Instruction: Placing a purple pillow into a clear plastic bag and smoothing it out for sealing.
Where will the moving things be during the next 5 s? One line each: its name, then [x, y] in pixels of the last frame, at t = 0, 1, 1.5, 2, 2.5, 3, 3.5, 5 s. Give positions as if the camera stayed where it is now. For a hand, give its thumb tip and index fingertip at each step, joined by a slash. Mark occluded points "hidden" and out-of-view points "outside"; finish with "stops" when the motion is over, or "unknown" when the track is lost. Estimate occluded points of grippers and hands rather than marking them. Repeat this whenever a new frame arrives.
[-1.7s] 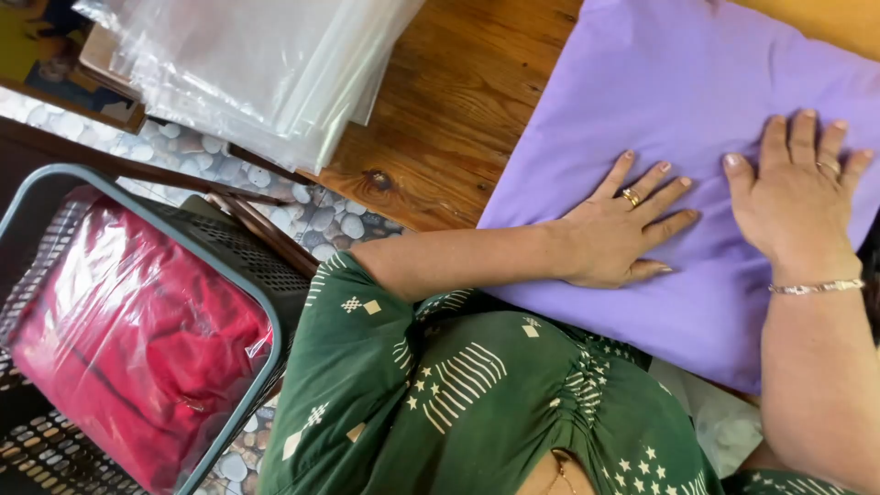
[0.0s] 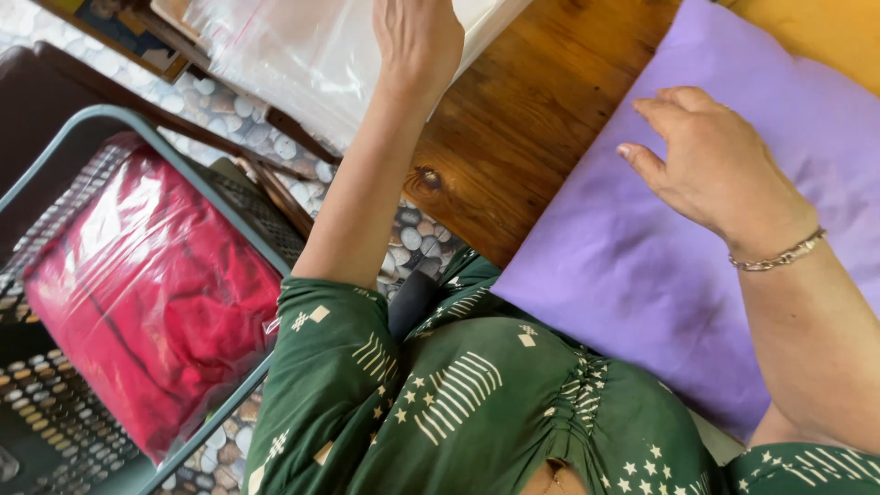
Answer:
purple pillow: [715, 227] [715, 227] [715, 227] [715, 227] [715, 227] [715, 227] [715, 227] [771, 258]
clear plastic zip bag: hidden [728, 198] [773, 231] [803, 232] [832, 243] [652, 156] [612, 117] [588, 101]
right hand: [628, 150]/[640, 104] [782, 204]/[815, 171] outside outside outside [772, 201]/[750, 206] [707, 195]/[712, 199] outside/[871, 249]

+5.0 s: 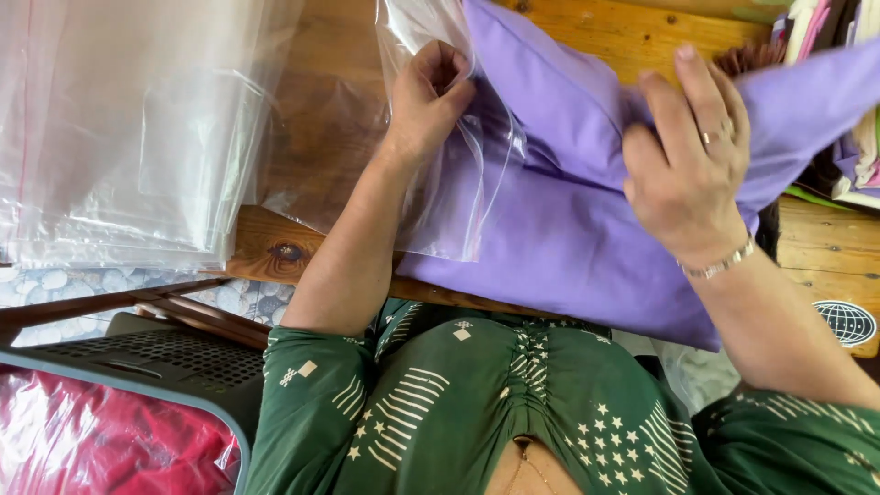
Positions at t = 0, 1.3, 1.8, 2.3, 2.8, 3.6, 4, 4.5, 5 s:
purple pillow: [605, 172] [732, 166] [713, 177] [708, 198] [690, 211] [671, 238] [665, 223] [683, 202] [683, 195]
clear plastic zip bag: [378, 124] [395, 139] [399, 125] [406, 125] [409, 133] [467, 121] [453, 119] [478, 102] [503, 97]
left hand: [463, 90]/[458, 81] [532, 139]/[516, 116] [544, 155]/[533, 147] [551, 150]/[546, 108] [509, 107]/[516, 51] [596, 172]/[632, 136] [589, 215]/[626, 164] [528, 211]/[505, 199] [491, 164]/[469, 178]
right hand: [640, 125]/[640, 147] [822, 153]/outside [797, 201]/[837, 123] [756, 214]/[757, 123] [731, 214]/[693, 153] [653, 204]/[617, 171] [642, 201]/[626, 126] [692, 166]/[658, 114] [706, 159]/[675, 93]

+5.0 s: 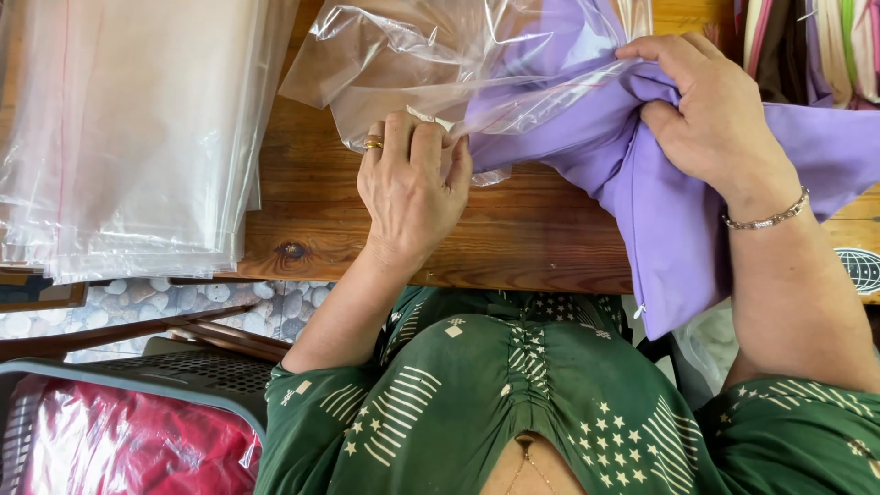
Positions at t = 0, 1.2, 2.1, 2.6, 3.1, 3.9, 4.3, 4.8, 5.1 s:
purple pillow: [639, 144] [598, 156] [589, 150] [588, 150] [545, 144] [582, 122] [548, 113] [572, 95] [572, 103]
clear plastic zip bag: [461, 76] [436, 151] [413, 130] [412, 115] [393, 123] [448, 78] [449, 82] [486, 69] [494, 66]
left hand: [456, 139]/[436, 151] [591, 243]/[580, 242] [551, 147]/[531, 47] [551, 126]/[526, 34] [535, 42]/[509, 15] [621, 108]/outside [598, 145]/[605, 100] [513, 131]/[525, 136] [485, 128]/[458, 126]
right hand: [663, 112]/[622, 54] [599, 89]/[623, 39] [563, 128]/[584, 106] [655, 131]/[688, 125] [582, 213]/[599, 105] [650, 163]/[678, 120] [607, 146]/[637, 92] [650, 101]/[652, 66] [652, 101]/[661, 75]

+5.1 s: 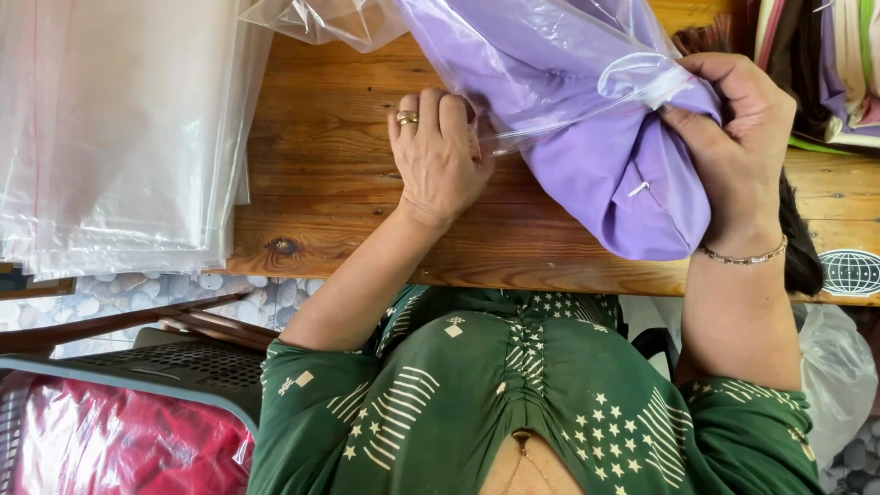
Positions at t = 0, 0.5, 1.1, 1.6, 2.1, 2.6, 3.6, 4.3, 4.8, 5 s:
purple pillow: [577, 96] [575, 90] [552, 93] [558, 107] [538, 130] [558, 156] [546, 129] [501, 133] [505, 130] [509, 126]
clear plastic zip bag: [495, 55] [465, 54] [449, 70] [457, 82] [466, 100] [443, 126] [437, 103] [412, 113] [416, 103] [421, 106]
left hand: [485, 121]/[457, 119] [490, 164]/[479, 134] [548, 195]/[535, 148] [548, 223]/[529, 193] [544, 324]/[543, 291] [587, 165]/[581, 66] [607, 44]/outside [564, 65]/outside [571, 62]/[568, 0] [573, 69]/[565, 12]
right hand: [661, 97]/[673, 69] [676, 78]/[699, 58] [591, 123]/[614, 76] [709, 121]/[707, 79] [567, 237]/[622, 128] [629, 226]/[663, 215] [590, 180]/[635, 74] [553, 160]/[562, 125] [547, 152]/[576, 95] [554, 139]/[575, 81]

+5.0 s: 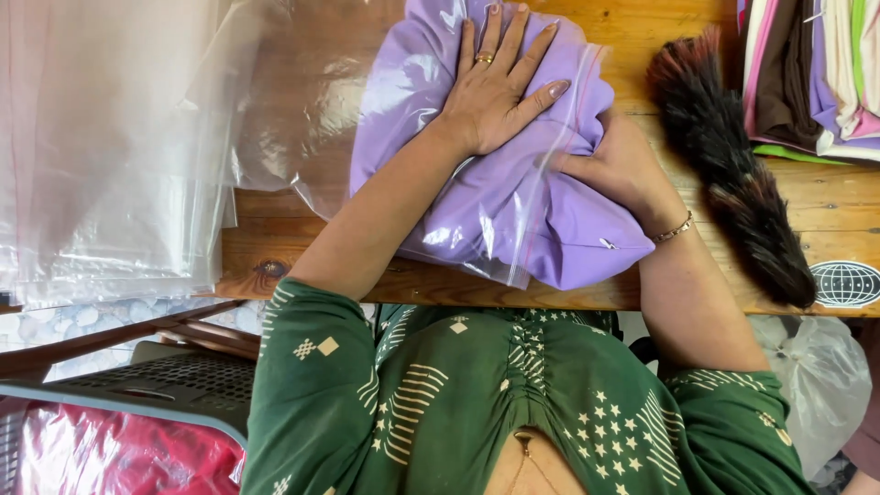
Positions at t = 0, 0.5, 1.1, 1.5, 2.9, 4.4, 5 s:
purple pillow: [495, 144] [516, 161] [491, 160] [482, 149] [500, 115] [461, 135] [495, 145]
clear plastic zip bag: [406, 124] [399, 135] [423, 141] [414, 130] [460, 110] [485, 134] [540, 143]
left hand: [559, 87]/[550, 27] [545, 140]/[532, 45] [569, 155]/[566, 66] [532, 105]/[515, 29] [619, 206]/[618, 110] [676, 218]/[681, 110] [609, 134]/[598, 39]
right hand: [540, 160]/[562, 99] [627, 131]/[633, 61] [547, 150]/[552, 130] [556, 241]/[555, 134] [588, 127]/[597, 74] [708, 126]/[697, 79] [662, 96]/[665, 81]

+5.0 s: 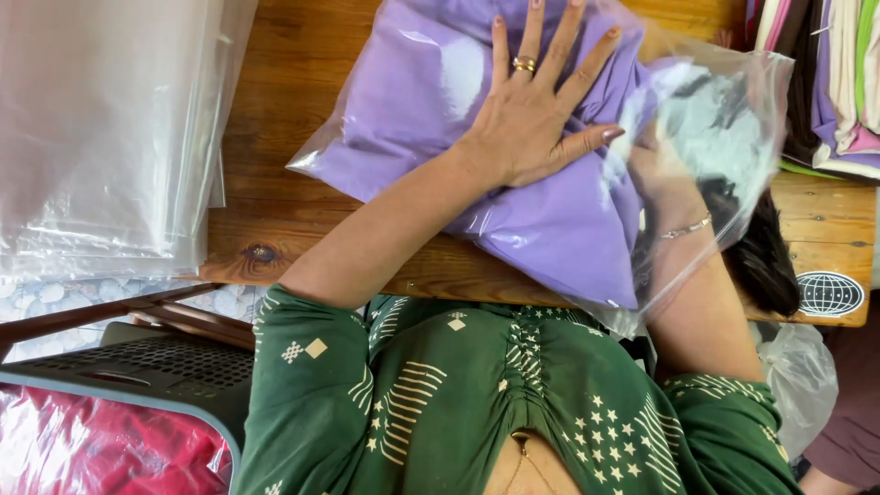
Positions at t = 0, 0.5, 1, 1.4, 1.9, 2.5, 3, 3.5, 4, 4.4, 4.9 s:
purple pillow: [502, 138] [541, 141] [530, 139] [525, 138] [493, 124] [474, 120] [492, 125] [493, 124] [502, 127] [507, 125] [508, 131]
clear plastic zip bag: [550, 138] [582, 147] [582, 145] [557, 143] [533, 135] [515, 126] [525, 140] [528, 132] [533, 137] [532, 135] [540, 143]
left hand: [622, 133]/[618, 33] [626, 134]/[612, 30] [598, 137]/[585, 37] [578, 136]/[554, 38] [618, 182]/[590, 75] [578, 132]/[550, 39] [593, 178]/[591, 80] [589, 188]/[595, 97] [589, 161]/[591, 92] [586, 160]/[578, 90] [582, 212]/[552, 134]
right hand: [674, 96]/[676, 82] [638, 100]/[638, 80] [634, 113]/[636, 97] [617, 234]/[626, 176] [570, 236]/[569, 181] [607, 188]/[596, 160] [716, 109]/[688, 128] [685, 74]/[675, 86] [579, 253]/[583, 195] [665, 221]/[654, 205] [661, 226]/[654, 222]

